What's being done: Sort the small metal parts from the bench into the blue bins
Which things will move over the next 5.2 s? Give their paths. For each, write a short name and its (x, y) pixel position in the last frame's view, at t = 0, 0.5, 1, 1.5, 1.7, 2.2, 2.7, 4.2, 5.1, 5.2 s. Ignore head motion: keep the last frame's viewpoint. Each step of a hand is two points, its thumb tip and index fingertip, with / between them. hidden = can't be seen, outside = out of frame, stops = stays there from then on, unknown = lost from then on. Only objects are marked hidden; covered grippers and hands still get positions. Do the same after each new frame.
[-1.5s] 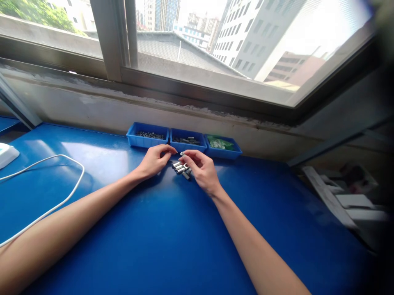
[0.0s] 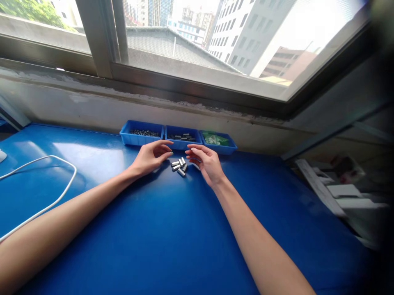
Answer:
small metal cylinder: (164, 152) (173, 155) hidden hidden hidden hidden hidden hidden hidden hidden
small metal cylinder: hidden hidden hidden (168, 162) (169, 155) (179, 152) (185, 149) hidden hidden hidden
left hand: (173, 156)/(174, 145) (175, 161)/(172, 138) (175, 162)/(178, 159) (174, 164)/(177, 160) (175, 159)/(176, 150) (175, 161)/(174, 148) (176, 155)/(176, 153) (175, 156)/(174, 140) (183, 179)/(187, 174) (182, 178)/(186, 174)
right hand: (192, 149)/(188, 147) (177, 158)/(173, 156) (192, 150)/(193, 133) (189, 152)/(188, 141) (189, 152)/(187, 144) (183, 153)/(177, 154) (191, 147)/(188, 146) (179, 157)/(177, 153) (195, 148)/(193, 141) (197, 147)/(194, 141)

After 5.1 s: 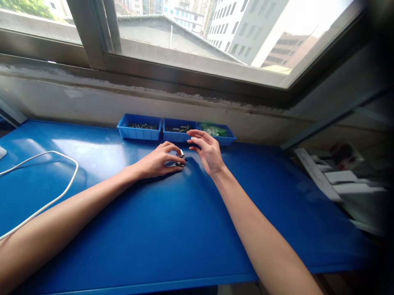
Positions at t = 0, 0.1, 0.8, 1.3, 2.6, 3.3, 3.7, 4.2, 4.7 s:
small metal cylinder: (180, 163) (178, 162) (176, 148) (177, 147) hidden hidden hidden hidden hidden
small metal cylinder: hidden hidden (174, 159) (174, 159) (175, 148) (186, 132) hidden hidden hidden
small metal cylinder: hidden hidden hidden hidden (177, 153) (177, 153) (174, 154) (171, 148) (176, 146)
left hand: (182, 170)/(186, 164) (181, 168)/(185, 165) (178, 155)/(175, 143) (178, 152)/(174, 145) (176, 153)/(171, 145) (177, 155)/(180, 147) (178, 159)/(182, 156) (177, 153)/(175, 136) (178, 155)/(175, 136)
right hand: (193, 138)/(190, 132) (195, 137)/(191, 132) (182, 148)/(179, 146) (184, 146)/(180, 144) (181, 147)/(176, 144) (196, 135)/(190, 132) (195, 136)/(190, 132) (183, 142)/(179, 144) (182, 145)/(176, 147)

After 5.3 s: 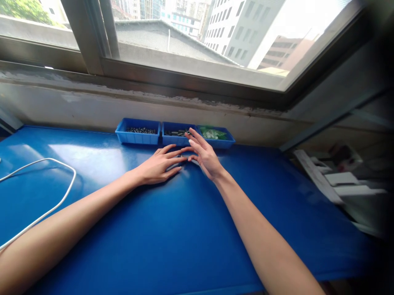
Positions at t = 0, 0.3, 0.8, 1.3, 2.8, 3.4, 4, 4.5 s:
small metal cylinder: (177, 158) (175, 158) (169, 153) (170, 152) hidden hidden hidden hidden
left hand: (179, 169)/(187, 159) (176, 161)/(181, 159) (174, 150)/(172, 146) (173, 149)/(172, 142) (162, 156)/(155, 157) (166, 158)/(157, 160) stops
right hand: (190, 143)/(188, 129) (193, 141)/(191, 131) (185, 146)/(179, 148) (179, 150)/(173, 150) (184, 157)/(191, 165) (183, 157)/(191, 165) (183, 157)/(191, 165) (185, 151)/(180, 146)

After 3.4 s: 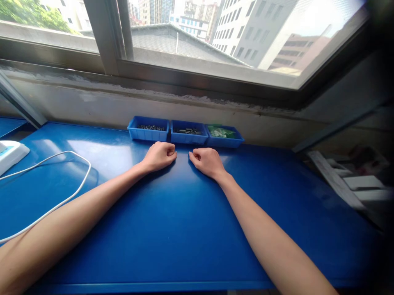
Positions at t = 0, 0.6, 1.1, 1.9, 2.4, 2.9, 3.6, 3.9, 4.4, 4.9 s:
blue plastic bin: (189, 133) (189, 133) (189, 133) (189, 132) (190, 135) (191, 137) (190, 142) (191, 143) (192, 142) (188, 139)
pile of long metal cylinders: (188, 130) (188, 130) (188, 130) (188, 130) (189, 135) (190, 138) (189, 143) (192, 144) (192, 143) (195, 151)
left hand: (175, 154)/(166, 156) (175, 155)/(167, 157) (175, 155)/(167, 158) (179, 151)/(187, 138) (178, 153)/(188, 139) (180, 152)/(187, 148) (177, 153)/(182, 154) (185, 159)/(186, 156) (195, 159)/(205, 158) (194, 159)/(200, 156)
right hand: (191, 154)/(199, 162) (191, 154)/(199, 162) (193, 148)/(188, 143) (198, 147)/(195, 133) (199, 147)/(196, 141) (198, 150)/(195, 150) (206, 136)/(206, 129) (207, 135)/(203, 134) (214, 135)/(203, 130) (206, 142)/(200, 132)

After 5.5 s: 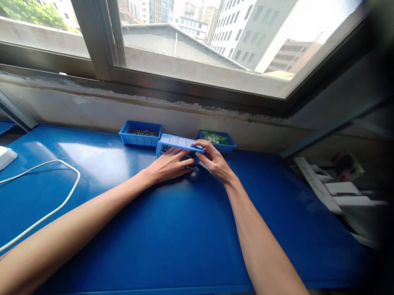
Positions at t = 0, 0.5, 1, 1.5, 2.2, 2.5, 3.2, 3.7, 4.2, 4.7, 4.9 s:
blue plastic bin: (180, 146) (180, 145) (181, 146) (180, 146) (182, 141) (181, 136) stops
pile of long metal cylinders: (188, 166) (190, 167) (189, 166) (188, 167) (185, 169) (181, 168) (179, 167) (181, 169) (179, 168) (193, 174) (194, 174)
left hand: (188, 169)/(193, 162) (189, 170)/(192, 156) (189, 170)/(191, 155) (189, 173)/(193, 157) (185, 172)/(185, 159) (177, 164)/(178, 155) (171, 156)/(159, 154) (178, 154)/(171, 157) (176, 157)/(175, 151) (196, 157)/(193, 155) (195, 155)/(193, 154)
right hand: (197, 154)/(193, 145) (196, 155)/(191, 147) (197, 155)/(192, 146) (196, 156)/(192, 147) (198, 137)/(196, 133) (199, 132)/(196, 126) (199, 146)/(194, 145) (194, 156)/(192, 154) (188, 153)/(186, 153) (201, 149)/(194, 150) (202, 149)/(195, 150)

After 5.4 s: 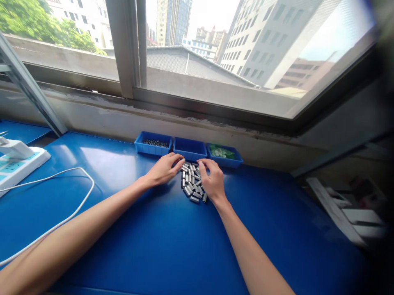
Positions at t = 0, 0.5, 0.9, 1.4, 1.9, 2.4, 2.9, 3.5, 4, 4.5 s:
blue plastic bin: (153, 144) (152, 142) (154, 132) (155, 149) (164, 158) (178, 162) (195, 161) (175, 159) (148, 147) (149, 140)
pile of short metal parts: (155, 143) (155, 143) (156, 133) (162, 151) (174, 165) (186, 179) (183, 182) stops
left hand: (183, 161)/(185, 161) (149, 147)/(153, 152) (162, 152)/(164, 155) (161, 153)/(162, 144) (168, 169)/(166, 152) (185, 177)/(181, 148) (196, 177)/(192, 142) (180, 165)/(174, 140) (146, 139)/(154, 138) (149, 140)/(157, 153)
right hand: (201, 163)/(196, 162) (163, 154)/(161, 146) (163, 143)/(162, 146) (178, 176)/(179, 160) (183, 178)/(182, 168) (193, 173)/(188, 163) (194, 174)/(187, 172) (189, 175)/(184, 168) (169, 170)/(169, 160) (163, 150)/(160, 146)

